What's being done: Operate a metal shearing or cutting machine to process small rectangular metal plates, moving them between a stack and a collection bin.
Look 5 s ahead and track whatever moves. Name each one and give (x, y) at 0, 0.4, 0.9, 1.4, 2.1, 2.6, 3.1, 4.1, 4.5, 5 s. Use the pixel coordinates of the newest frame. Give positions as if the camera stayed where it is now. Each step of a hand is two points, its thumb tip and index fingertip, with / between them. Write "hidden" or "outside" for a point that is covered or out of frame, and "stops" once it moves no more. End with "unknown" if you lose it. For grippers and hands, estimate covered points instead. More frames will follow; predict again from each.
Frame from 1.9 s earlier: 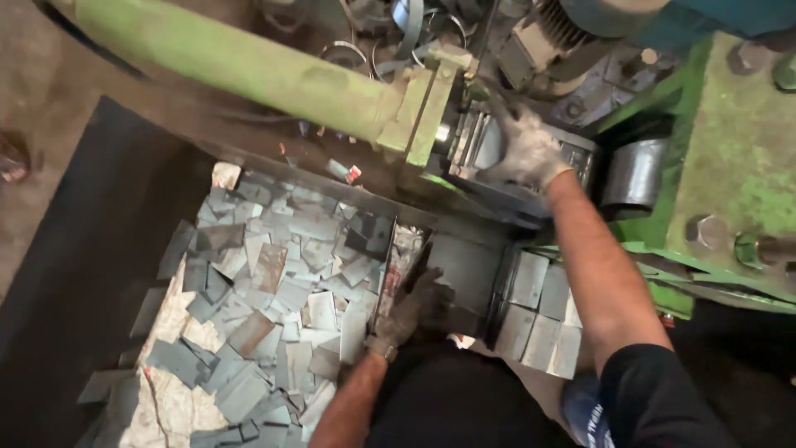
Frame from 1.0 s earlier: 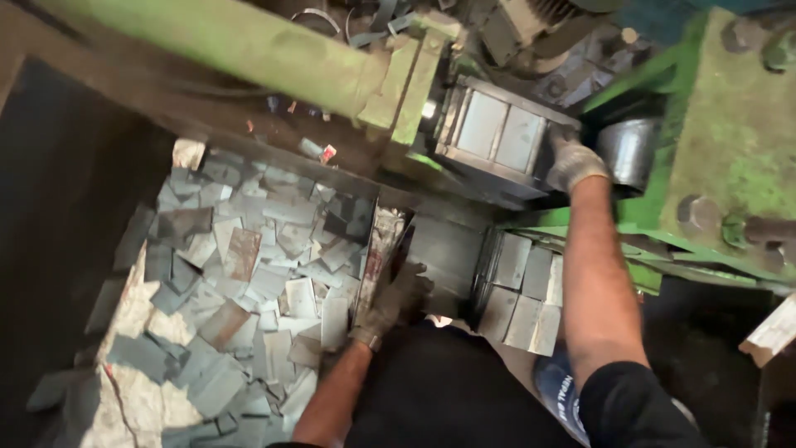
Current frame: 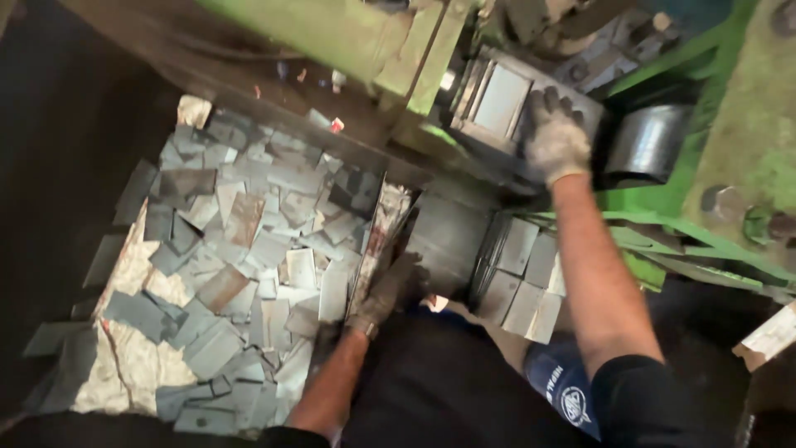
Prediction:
left hand: (409, 259)/(419, 258) (424, 258)/(435, 252) (476, 286)/(477, 265) (555, 227)/(562, 196) (574, 172)/(595, 136) (471, 268)/(477, 245) (382, 338)/(377, 326) (461, 337)/(464, 320) (304, 363)/(291, 357) (293, 362)/(288, 354)
right hand: (526, 123)/(535, 90) (505, 69)/(507, 60) outside (667, 129)/(664, 92) (619, 384)/(617, 373) (618, 285)/(616, 277) (604, 284)/(614, 277) (484, 322)/(474, 309) (320, 328)/(308, 300) (317, 322)/(309, 299)

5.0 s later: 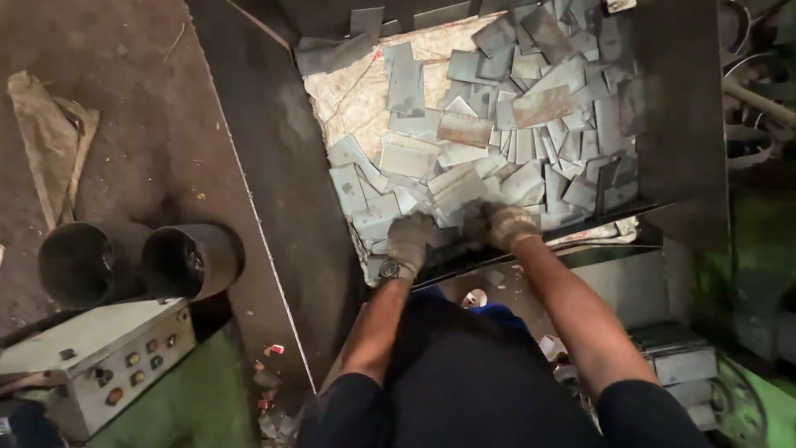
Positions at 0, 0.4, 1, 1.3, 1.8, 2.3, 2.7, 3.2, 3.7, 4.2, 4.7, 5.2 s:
bunch of grey metal plates: (470, 221) (502, 213) (634, 265) (632, 272) (638, 263) (619, 258) (614, 269) (602, 333) (644, 386) (533, 299) (483, 304) (537, 283)
left hand: (426, 233)/(428, 224) (432, 240)/(434, 227) (615, 233)/(644, 233) (622, 229)/(628, 209) (579, 178)/(588, 170) (588, 215)/(620, 248) (612, 242)/(618, 252) (601, 304)/(605, 306) (638, 418)/(648, 397) (535, 323)/(538, 290) (485, 321)/(486, 301) (528, 305)/(526, 278)
right hand: (478, 232)/(488, 211) (521, 221)/(527, 202) (682, 273)/(683, 250) (677, 283)/(672, 257) (682, 274)/(675, 247) (683, 269)/(679, 253) (644, 307)/(631, 288) (649, 348)/(692, 322) outside outside outside (692, 442)/outside

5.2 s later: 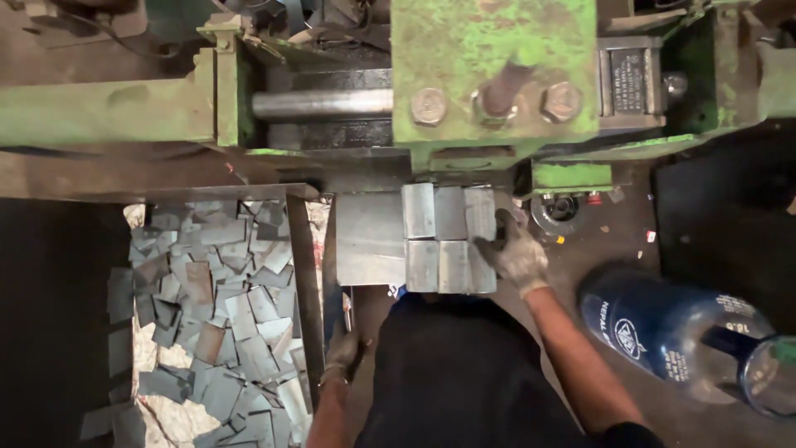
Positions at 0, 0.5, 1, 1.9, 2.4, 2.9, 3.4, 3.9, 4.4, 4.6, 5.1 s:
grey rectangular metal plate: hidden hidden hidden hidden hidden hidden (566, 165) (418, 215) (412, 208) stops
grey rectangular metal plate: (596, 72) (609, 67) (622, 61) (450, 210) (446, 204) stops
bunch of grey metal plates: (347, 314) (348, 304) (349, 299) (346, 298) (355, 289) (370, 251) (395, 224) (394, 222) (395, 227) (401, 229) (420, 235)
left hand: (359, 331)/(346, 317) (359, 313)/(353, 313) (360, 311)/(356, 306) (359, 307)/(355, 309) (362, 299)/(361, 292) (378, 264)/(377, 233) (404, 235)/(396, 205) (398, 237)/(395, 206) (399, 238)/(398, 208) (403, 242)/(400, 210) (432, 249)/(441, 244)
right hand: (477, 239)/(500, 215) (556, 153)/(577, 138) (623, 94)/(625, 81) (453, 235)/(471, 211) (493, 207)/(511, 191) (554, 85)/(565, 68) (585, 158)/(597, 148) (433, 232)/(440, 209) (412, 240)/(421, 205) (421, 235)/(422, 202) (417, 278)/(428, 219)

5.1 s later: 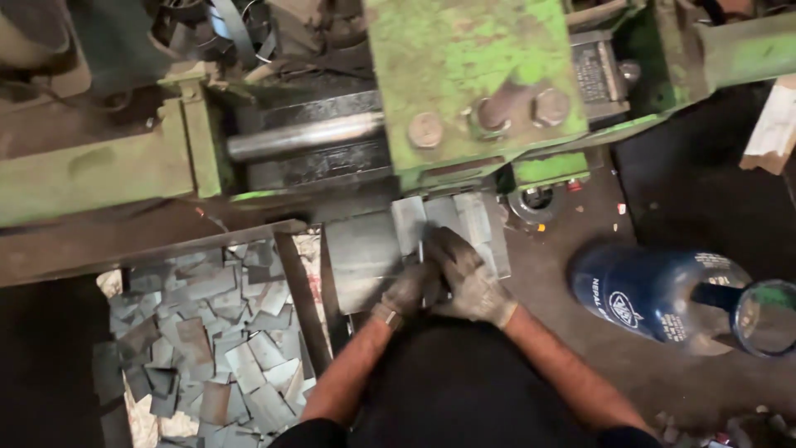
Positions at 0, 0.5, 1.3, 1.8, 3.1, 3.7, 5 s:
bunch of grey metal plates: (422, 255) (532, 240) hidden hidden hidden hidden hidden
blue-grey metal plate: hidden hidden (554, 83) (594, 70) (576, 62) (562, 78) hidden
left hand: (434, 265)/(442, 258) (504, 258)/(503, 255) (474, 276)/(474, 252) (469, 283)/(465, 260) (477, 267)/(476, 246) (453, 304)/(450, 278) (270, 394)/(244, 408)
right hand: (430, 302)/(431, 242) (549, 273)/(554, 203) (575, 120)/(550, 35) (513, 129)/(485, 73) (582, 83)/(588, 51) (524, 226)/(515, 210) (254, 363)/(232, 371)

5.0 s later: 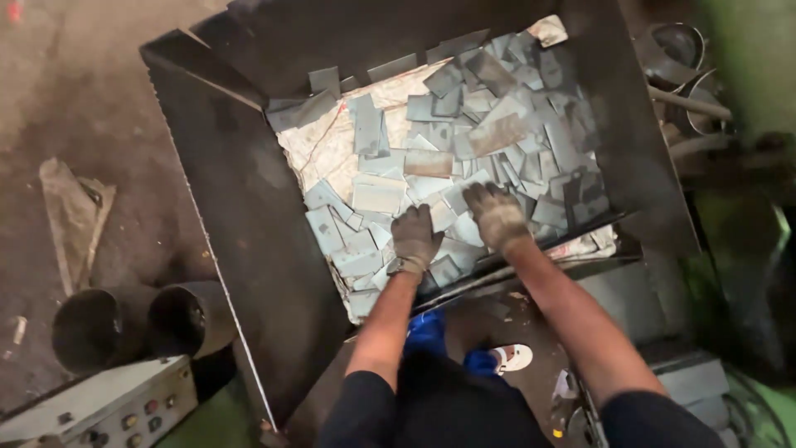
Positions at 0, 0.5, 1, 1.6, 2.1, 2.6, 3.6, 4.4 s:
grey rectangular metal plate: outside outside outside outside outside outside outside (586, 393)
handful of grey metal plates: hidden (465, 205) (511, 266) outside outside (621, 363) (578, 300) (570, 354)
left hand: (441, 236)/(425, 210) (437, 223)/(418, 195) (469, 228)/(472, 214) (620, 420)/(629, 435) outside (611, 368)/(627, 360) (569, 310)/(579, 308) (557, 372)/(569, 371)
right hand: (476, 217)/(464, 194) (469, 207)/(466, 197) (519, 262)/(531, 240) outside outside (745, 413)/(795, 407) outside (624, 429)/(665, 437)

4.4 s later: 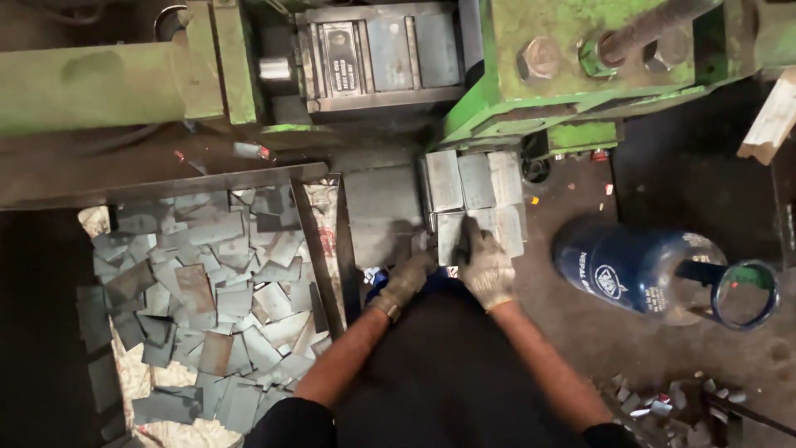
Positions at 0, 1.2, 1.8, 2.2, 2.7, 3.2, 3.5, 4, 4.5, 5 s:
blue-grey metal plate: (437, 50) (437, 50) (437, 50) (437, 50) (437, 50) (437, 50) (437, 50) (422, 52) (441, 225) (513, 235)
blue-grey metal plate: (389, 53) (379, 31) (488, 250) (492, 249) (481, 240) stops
handful of grey metal plates: (417, 243) (366, 262) (420, 253) (422, 253) (419, 250) (424, 251) (422, 254) (394, 257) (407, 245) (418, 240)
left hand: (429, 259)/(431, 247) (389, 286)/(389, 282) (428, 266)/(432, 266) (434, 268)/(437, 263) (426, 259)/(432, 253) (431, 262)/(435, 263) (432, 264)/(433, 248) (401, 268)/(389, 248) (416, 254)/(411, 237) (427, 253)/(415, 235)
right hand: (457, 251)/(468, 218) (353, 72)/(381, 59) (503, 266)/(502, 240) (507, 263)/(509, 239) (505, 254)/(503, 231) (485, 263)/(495, 236) (467, 255)/(479, 221) (401, 76)/(424, 49) (465, 227)/(469, 200) (523, 240)/(530, 229)

